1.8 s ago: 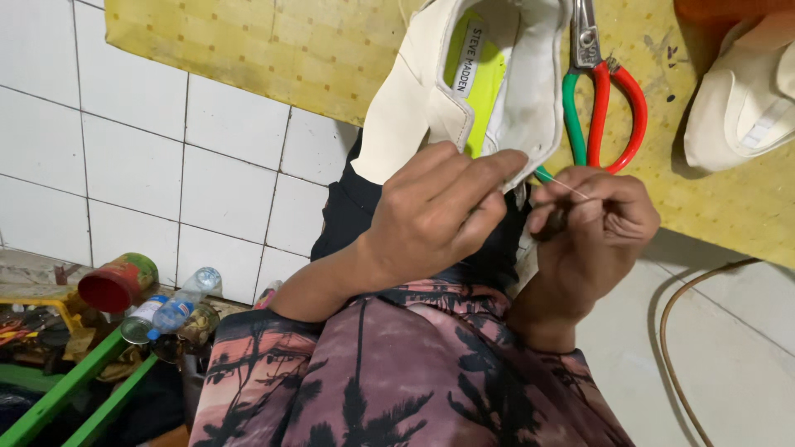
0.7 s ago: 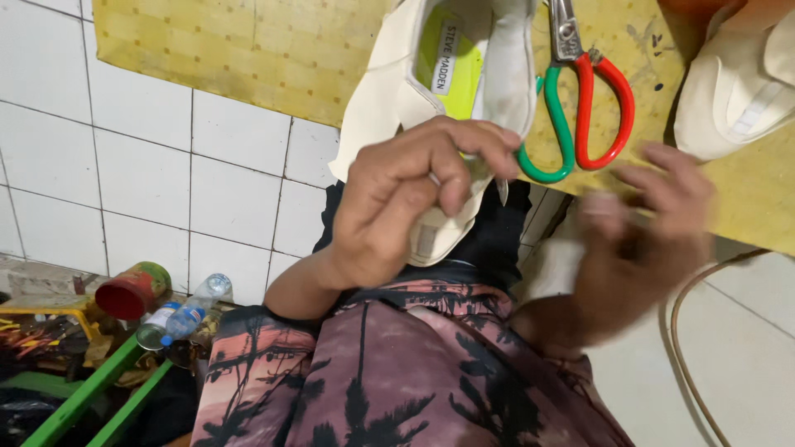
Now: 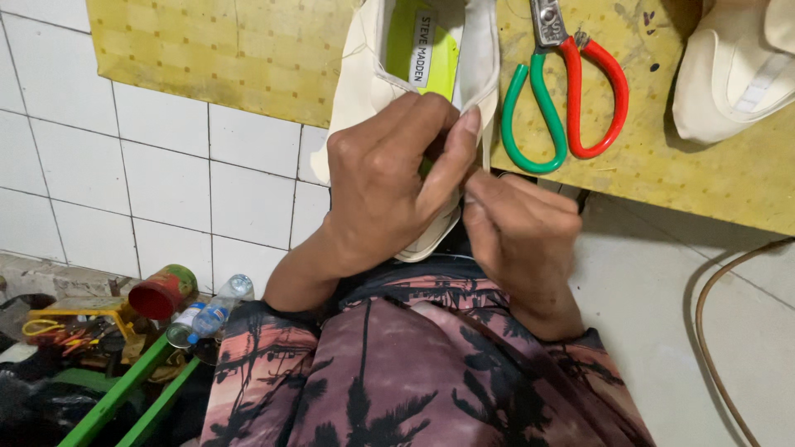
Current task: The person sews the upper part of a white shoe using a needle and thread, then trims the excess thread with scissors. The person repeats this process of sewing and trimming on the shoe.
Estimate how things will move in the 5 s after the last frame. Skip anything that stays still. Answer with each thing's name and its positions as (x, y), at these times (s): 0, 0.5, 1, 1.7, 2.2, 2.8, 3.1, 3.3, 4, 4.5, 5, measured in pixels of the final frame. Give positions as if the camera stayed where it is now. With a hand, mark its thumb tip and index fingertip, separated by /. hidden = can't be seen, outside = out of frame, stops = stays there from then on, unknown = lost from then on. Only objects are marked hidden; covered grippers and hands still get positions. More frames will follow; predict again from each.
white shoe with lime insole: (422, 84) (421, 92) (412, 98) (415, 87) (416, 99) (400, 97) (398, 97) (398, 97) (403, 100) (407, 103) (398, 98)
sewing awl needle: hidden hidden hidden (548, 204) hidden hidden hidden hidden hidden (471, 169) (494, 173)
thin cream thread: hidden (446, 124) (425, 137) (421, 133) (415, 136) hidden hidden hidden hidden (401, 142) (384, 141)
left hand: (470, 119)/(448, 150) (434, 142)/(447, 133) (424, 140)/(433, 140) (432, 155)/(435, 128) (431, 177)/(409, 160) (425, 155)/(419, 152) (424, 154)/(416, 150) (424, 154)/(416, 150) (427, 156)/(422, 151) (440, 163)/(441, 160) (437, 163)/(436, 169)
right hand: (484, 188)/(463, 173) (465, 188)/(450, 181) (453, 191)/(438, 183) (504, 174)/(514, 147) (565, 198)/(559, 152) (449, 181)/(445, 155) (449, 178)/(441, 152) (448, 176)/(442, 153) (465, 176)/(445, 158) (482, 168)/(463, 159) (463, 153)/(449, 147)

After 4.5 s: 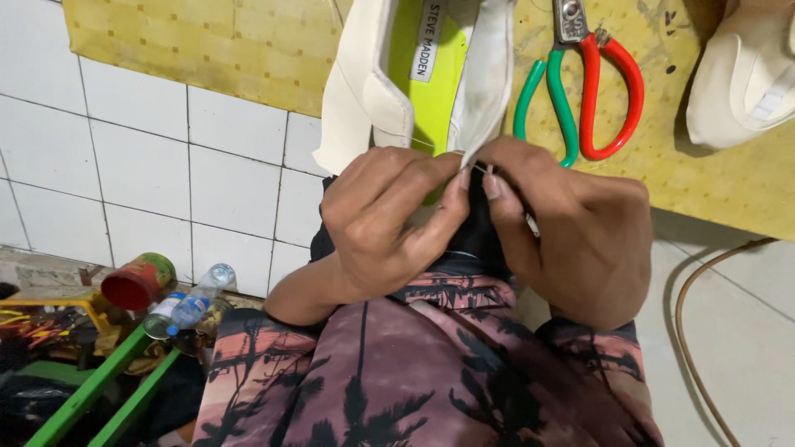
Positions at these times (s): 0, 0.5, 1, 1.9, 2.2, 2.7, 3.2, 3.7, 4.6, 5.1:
sewing awl needle: (487, 171) (511, 176) (536, 182) (535, 188) (539, 197) (524, 218) (541, 257) (535, 243) (525, 216) (523, 218)
thin cream thread: (416, 142) (398, 140) (379, 110) (345, 54) (354, 95) (515, 173) (355, 52) (527, 148) (437, 143) (449, 147)
left hand: (458, 166)/(459, 162) (456, 166)/(452, 171) (461, 178)/(459, 163) (448, 170)/(469, 161) (464, 169)/(463, 150) (452, 156)/(479, 145) (488, 134)/(469, 159) (473, 157)/(442, 182) (448, 161)/(464, 147) (459, 158)/(466, 150)
right hand: (501, 172)/(478, 160) (481, 156)/(464, 147) (491, 161)/(502, 142) (499, 148)/(509, 160) (503, 154)/(509, 169) (549, 190)/(538, 189) (482, 248)/(503, 193) (510, 212)/(552, 149) (490, 176)/(488, 177) (482, 174)/(477, 170)

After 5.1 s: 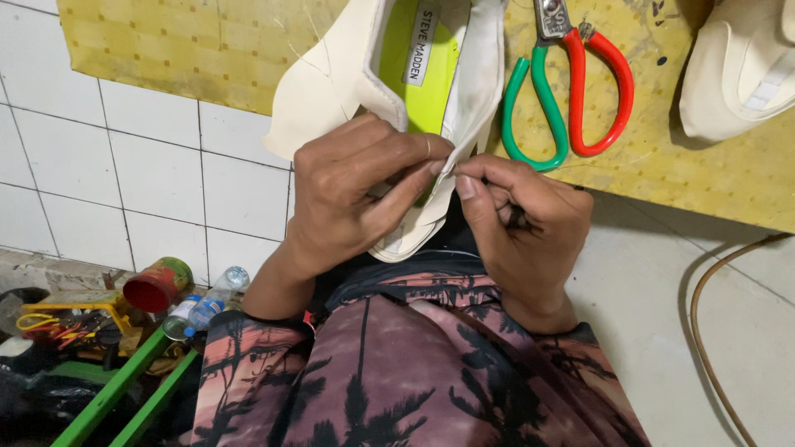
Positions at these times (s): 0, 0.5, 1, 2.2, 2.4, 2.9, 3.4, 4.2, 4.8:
sewing awl needle: (509, 216) (511, 212) hidden hidden hidden hidden hidden hidden (539, 190)
thin cream thread: (429, 147) (418, 150) (414, 155) (298, 39) (298, 40) (415, 145) (411, 154) (403, 157) (310, 39)
left hand: (439, 157)/(445, 149) (434, 155)/(442, 148) (394, 162)/(370, 148) (428, 158)/(423, 163) (429, 157)/(424, 162) (436, 162)/(430, 170) (441, 167)/(436, 177) (437, 164)/(437, 176) (445, 171)/(453, 149)
right hand: (466, 172)/(462, 168) (464, 169)/(462, 170) (547, 206)/(535, 157) (452, 181)/(446, 164) (455, 180)/(447, 163) (478, 181)/(453, 161) (480, 173)/(440, 137) (467, 155)/(459, 144) (490, 170)/(520, 153)

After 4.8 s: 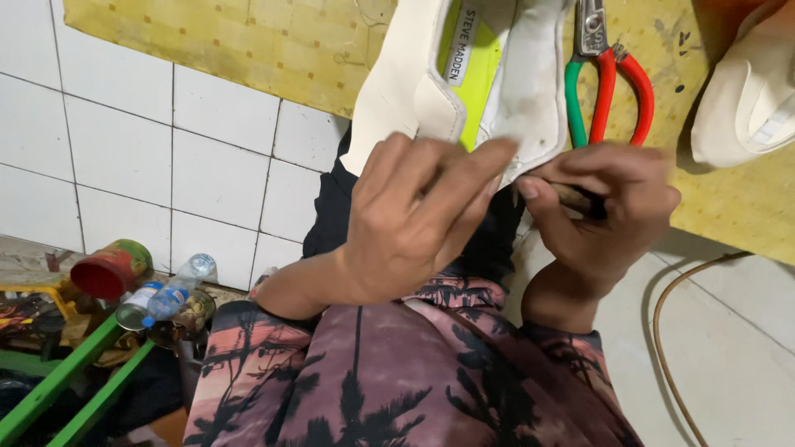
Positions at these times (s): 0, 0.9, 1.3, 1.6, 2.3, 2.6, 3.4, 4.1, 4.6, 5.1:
white shoe with lime insole: (465, 99) (468, 99) (463, 99) (467, 98) (483, 91) (483, 89) (497, 91) (473, 95) (467, 96) (472, 102)
sewing awl needle: (574, 197) (564, 191) (557, 212) (559, 223) hidden hidden (551, 214) (555, 232) (554, 227) hidden
thin cream thread: (370, 19) (377, 41) (557, 182) (560, 182) (387, 31) (536, 151) (475, 132) (490, 147) (475, 143) (478, 159)
left hand: (493, 171)/(504, 149) (492, 178)/(516, 159) (509, 195)/(513, 158) (510, 177)/(508, 165) (531, 123)/(471, 167) (533, 125)/(475, 170) (494, 153)/(504, 160) (496, 161)/(503, 152) (492, 153)/(498, 146) (474, 179)/(443, 169)
right hand: (526, 173)/(557, 160) (533, 169)/(537, 167) (575, 187)/(571, 193) (591, 204)/(576, 209) (500, 242)/(526, 200) (519, 209)/(522, 163) (520, 160)/(526, 157) (512, 188)/(503, 173) (511, 179)/(500, 172) (558, 138)/(537, 101)

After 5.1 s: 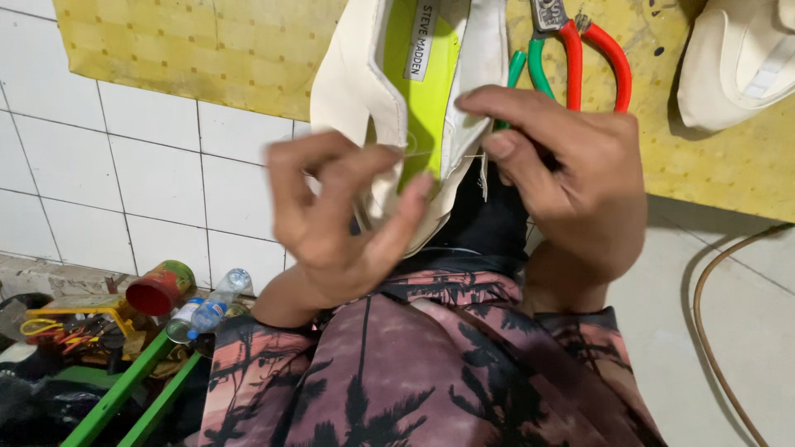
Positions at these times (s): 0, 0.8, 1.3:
thin cream thread: (429, 154) (489, 145) (292, 56)
left hand: (426, 173)/(398, 167) (468, 158)/(458, 151) (439, 154)/(427, 154)
right hand: (499, 124)/(483, 90) (457, 99)/(472, 136) (573, 162)/(557, 134)

